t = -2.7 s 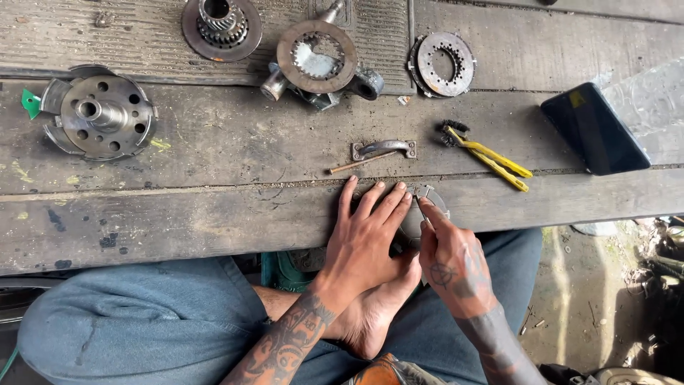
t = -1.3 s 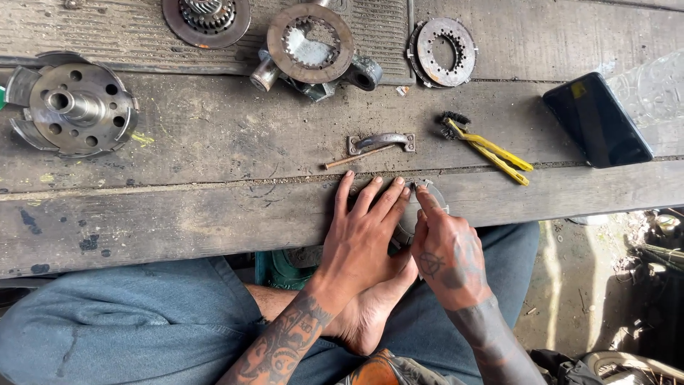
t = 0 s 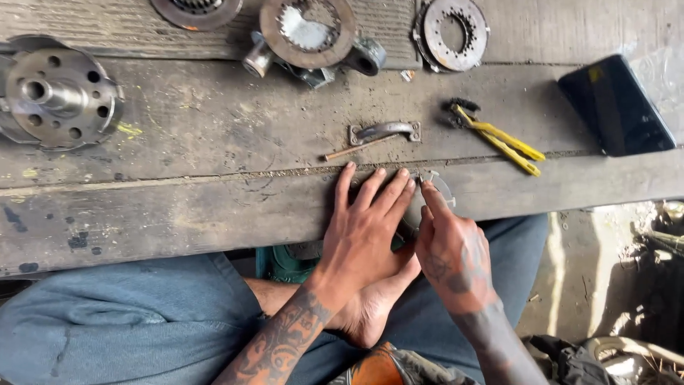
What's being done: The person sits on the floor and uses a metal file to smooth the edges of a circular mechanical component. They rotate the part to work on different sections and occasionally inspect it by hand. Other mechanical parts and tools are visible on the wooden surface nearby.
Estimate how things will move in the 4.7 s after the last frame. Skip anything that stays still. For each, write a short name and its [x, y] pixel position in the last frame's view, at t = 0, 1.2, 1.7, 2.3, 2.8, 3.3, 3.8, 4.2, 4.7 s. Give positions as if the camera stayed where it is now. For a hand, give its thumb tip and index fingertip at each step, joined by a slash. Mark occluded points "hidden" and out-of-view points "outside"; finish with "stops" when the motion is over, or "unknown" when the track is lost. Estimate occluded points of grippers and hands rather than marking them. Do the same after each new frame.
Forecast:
small thin metal file: [422, 187] [420, 192] [420, 197] [422, 193] [421, 191] [420, 189] [425, 194] [429, 198] [433, 202]
left hand: [418, 239]/[413, 181] [421, 235]/[414, 180] [414, 247]/[414, 184] [413, 246]/[415, 184] [409, 246]/[414, 183] [410, 247]/[413, 185] [403, 239]/[413, 186] [411, 250]/[415, 189] [421, 238]/[415, 179]
right hand: [428, 217]/[423, 186] [424, 224]/[424, 187] [435, 238]/[422, 193] [429, 220]/[425, 191] [429, 228]/[422, 191] [427, 216]/[420, 186] [420, 222]/[418, 185] [412, 187]/[414, 164] [433, 225]/[432, 194]

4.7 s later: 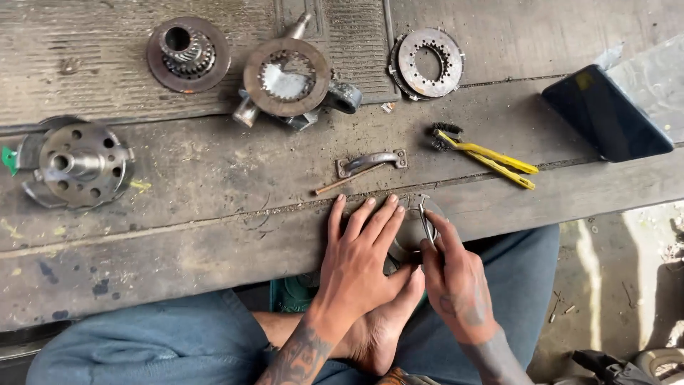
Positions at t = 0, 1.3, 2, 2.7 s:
small thin metal file: [426, 225] [405, 201] [410, 213] [411, 217]
right hand: [428, 247]/[425, 216] [418, 221]/[408, 193] [418, 248]/[410, 214] [421, 250]/[415, 218]

